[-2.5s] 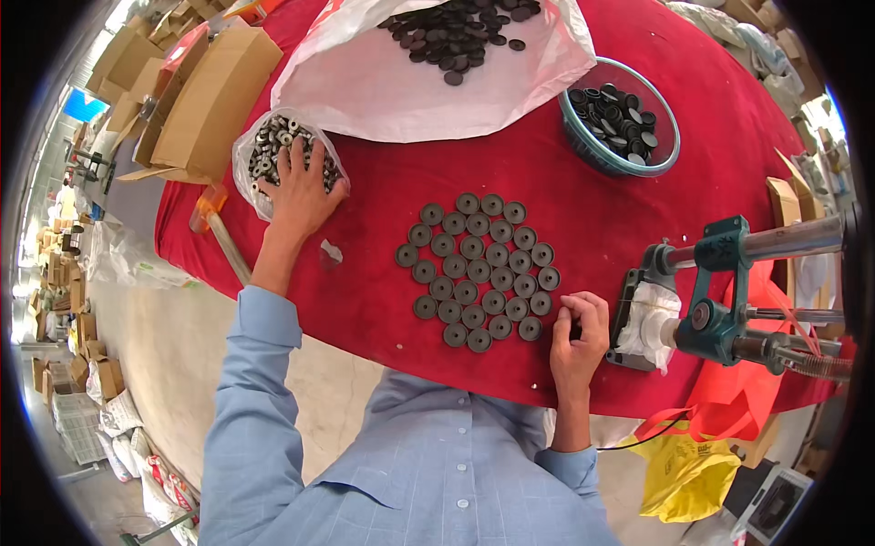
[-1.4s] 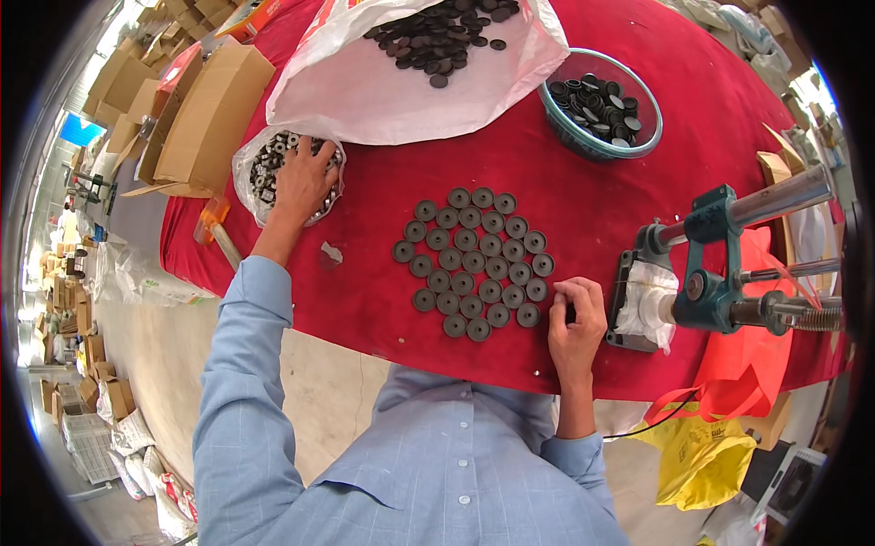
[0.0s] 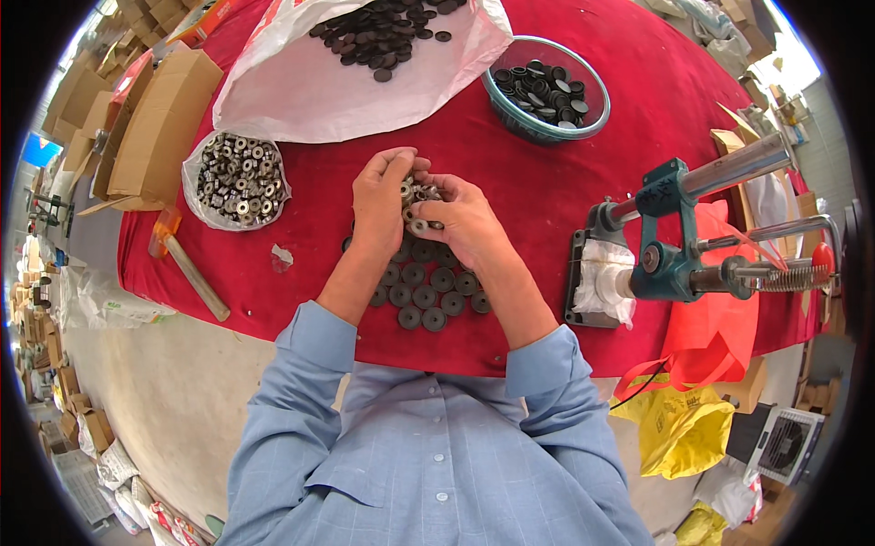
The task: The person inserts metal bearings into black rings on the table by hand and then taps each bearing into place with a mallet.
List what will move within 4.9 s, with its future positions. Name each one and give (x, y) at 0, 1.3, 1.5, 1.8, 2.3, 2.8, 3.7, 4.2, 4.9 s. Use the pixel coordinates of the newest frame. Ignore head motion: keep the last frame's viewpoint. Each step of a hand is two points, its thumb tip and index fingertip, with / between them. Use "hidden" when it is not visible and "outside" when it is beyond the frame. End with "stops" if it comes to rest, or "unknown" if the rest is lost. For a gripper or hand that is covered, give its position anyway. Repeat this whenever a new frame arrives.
handful of metal bearings: (418, 205) (427, 227) (426, 228) (420, 225) (430, 212) (420, 222) stops
handful of metal bearings: hidden hidden hidden hidden hidden hidden (261, 159) (300, 201) (445, 278)
left hand: (404, 153)/(413, 151) (362, 188)/(374, 170) (311, 190)/(321, 177) (246, 185)/(241, 172) (265, 182)/(255, 160) (289, 186)/(275, 152) (280, 162)/(273, 153) (285, 163)/(306, 168) (363, 233)/(370, 217)
right hand: (415, 206)/(415, 182) (477, 208)/(471, 185) (484, 210)/(476, 187) (457, 216)/(449, 183) (388, 246)/(371, 224) (396, 255)/(382, 235) (456, 267)/(445, 256) (422, 306)/(410, 290) (443, 283)/(433, 255)

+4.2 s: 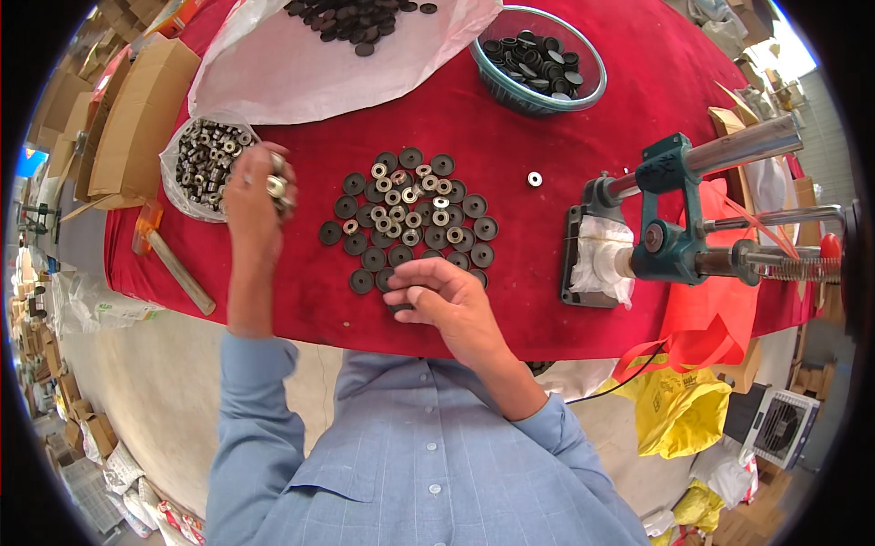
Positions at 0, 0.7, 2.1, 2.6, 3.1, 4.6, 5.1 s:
handful of metal bearings: (278, 186) (433, 259) hidden hidden hidden hidden hidden
left hand: (260, 147)/(283, 150) (345, 215)/(351, 197) (346, 283)/(341, 274) (285, 240)/(282, 228) (276, 206)/(271, 196) (263, 205)/(257, 200) (188, 176)/(182, 182)
right hand: (409, 289)/(396, 272) (431, 264)/(420, 234) (509, 228)/(508, 213) (483, 258)/(475, 249) (542, 199)/(539, 185) (489, 183)/(478, 170) (529, 183)/(522, 171)

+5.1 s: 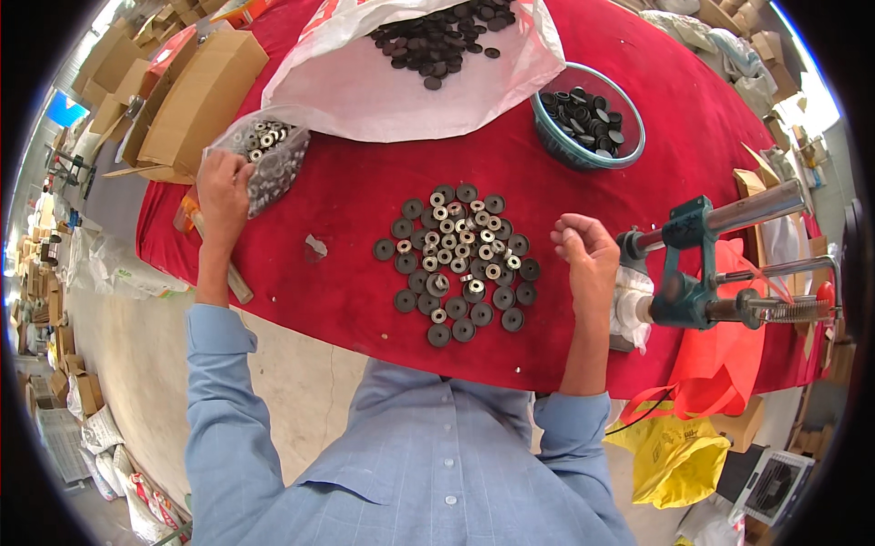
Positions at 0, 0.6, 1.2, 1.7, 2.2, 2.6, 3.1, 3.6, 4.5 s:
metal bearing: hidden (569, 231) (506, 317) stops
metal bearing: (437, 315) (437, 315) (439, 314) (426, 311) (410, 309) (397, 307) (399, 302) stops
metal bearing: hidden (473, 285) (473, 285) (473, 285) (472, 284) (468, 304) (463, 329) stops
left hand: (247, 166)/(240, 170) (383, 270)/(379, 260) (432, 323)/(437, 307) (432, 327)/(439, 313) (427, 323)/(428, 313) (394, 311)/(393, 299) (398, 308)/(398, 298) (399, 309)/(396, 303) (402, 311)/(404, 298)
right hand: (566, 229)/(561, 218) (565, 237)/(569, 222) (507, 327)/(512, 315) (512, 342)/(509, 317) (480, 305)/(482, 285) (471, 293)/(475, 282) (466, 338)/(465, 326) (465, 350)/(463, 331) (467, 353)/(463, 330)

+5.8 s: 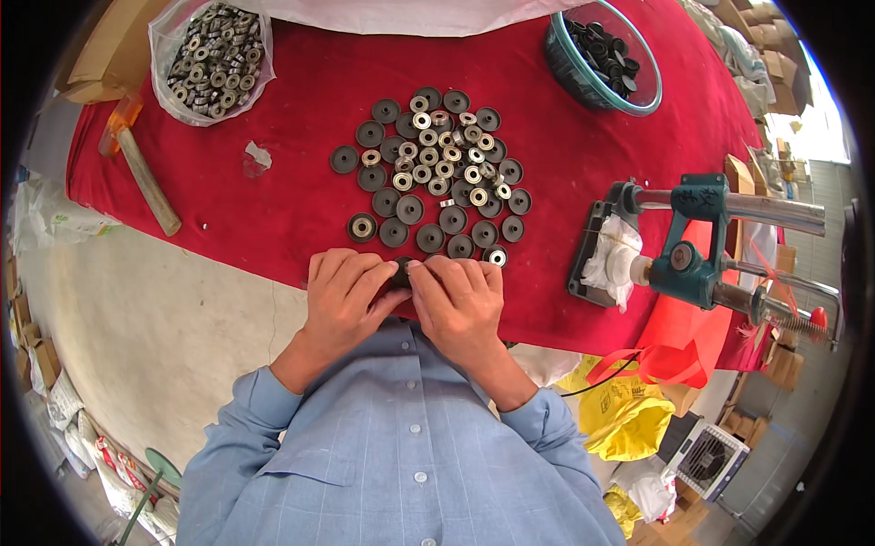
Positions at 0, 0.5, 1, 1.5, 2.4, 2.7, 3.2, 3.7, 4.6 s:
metal bearing: (479, 197) (479, 197) (479, 197) (474, 199) (455, 251) (454, 251) hidden hidden (460, 254)
metal bearing: (447, 203) (447, 203) (447, 203) (447, 203) (447, 203) (447, 203) (441, 201) (428, 234) (427, 241)
left hand: (398, 293)/(393, 266) (393, 289)/(399, 262) (394, 288)/(404, 266) (399, 285)/(412, 265) (397, 281)/(409, 263) (398, 282)/(403, 258) (395, 228)/(396, 207) (394, 230)/(403, 216) (405, 195)/(401, 171)
right hand: (420, 280)/(416, 264) (411, 298)/(410, 273) (428, 285)/(420, 269) (476, 210)/(478, 192) (456, 279)/(453, 255) (461, 282)/(456, 256) (447, 211)/(448, 195) (435, 252)/(432, 235) (490, 221)/(499, 196)

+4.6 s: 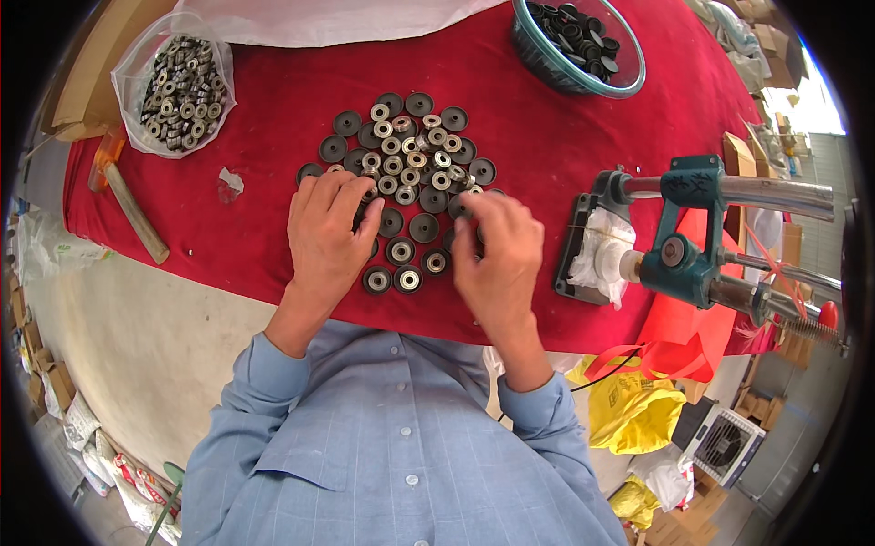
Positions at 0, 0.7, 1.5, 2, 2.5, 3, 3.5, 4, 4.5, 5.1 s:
metal bearing: (370, 192) (363, 241) (363, 244) stops
metal bearing: hidden (475, 193) (453, 237) stops
metal bearing: hidden hidden (403, 195) (404, 192) (412, 189) (342, 213) (329, 227) (353, 215) stops
metal bearing: hidden hidden (461, 184) (461, 184) (460, 182) (499, 231) (485, 229) hidden hidden hidden
left hand: (376, 206)/(367, 182) (359, 256)/(366, 239) (355, 267)/(368, 246) (400, 215)/(404, 192) (407, 205)/(412, 191) (342, 222)/(339, 206) (326, 235)/(322, 221) (353, 229)/(354, 215) (349, 256)/(357, 222) (352, 257)/(357, 218)
right hand: (463, 224)/(468, 198) (470, 202)/(478, 187) (457, 261)/(453, 239) (456, 274)/(455, 238) (459, 194)/(466, 168) (495, 240)/(505, 227) (488, 254)/(484, 233) (491, 227)/(489, 202) (449, 185)/(454, 168) (451, 196)/(458, 171)

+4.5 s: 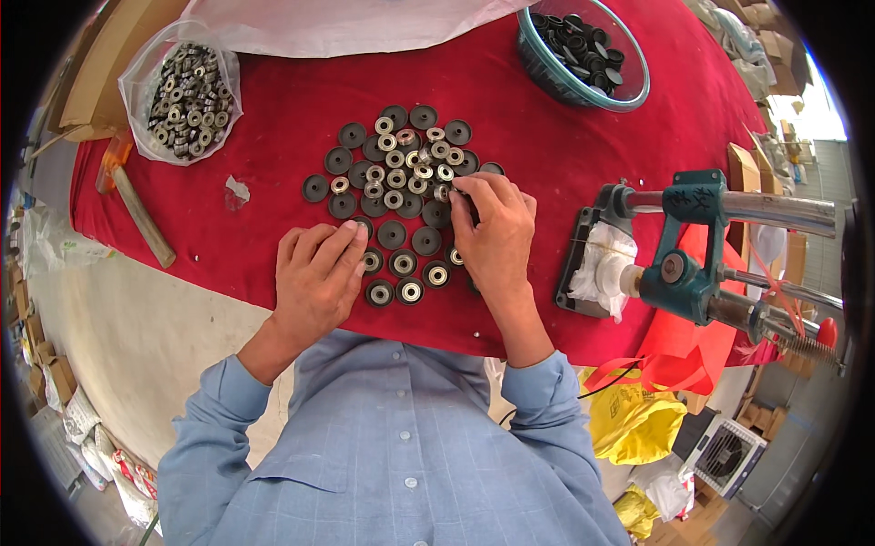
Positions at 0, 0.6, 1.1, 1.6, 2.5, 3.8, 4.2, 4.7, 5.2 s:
metal bearing: (453, 188) (456, 199) (424, 243) (427, 247) (425, 248) (425, 248) (425, 248) hidden hidden
metal bearing: hidden (374, 188) (374, 188) (372, 200) (392, 233) stops
metal bearing: hidden hidden hidden hidden (425, 190) (436, 216) (433, 217) hidden hidden
metal bearing: hidden hidden hidden hidden hidden (375, 189) (376, 187) (320, 184) (316, 186)
metal bearing: hidden hidden hidden hidden hidden hidden hidden (410, 185) (445, 170)
left hand: (354, 265)/(363, 232) (357, 266)/(363, 229) (360, 268)/(365, 229) (370, 235)/(371, 203) (386, 247)/(391, 228) (373, 226)/(373, 197) (375, 203)/(376, 179) (325, 193)/(315, 169) (314, 197)/(314, 178)
right hand: (454, 197)/(459, 181) (456, 209)/(464, 183) (432, 253)/(431, 234) (435, 285)/(428, 248) (429, 204)/(428, 182) (440, 250)/(436, 220) (443, 239)/(437, 211) (410, 197)/(414, 178) (437, 195)/(444, 179)

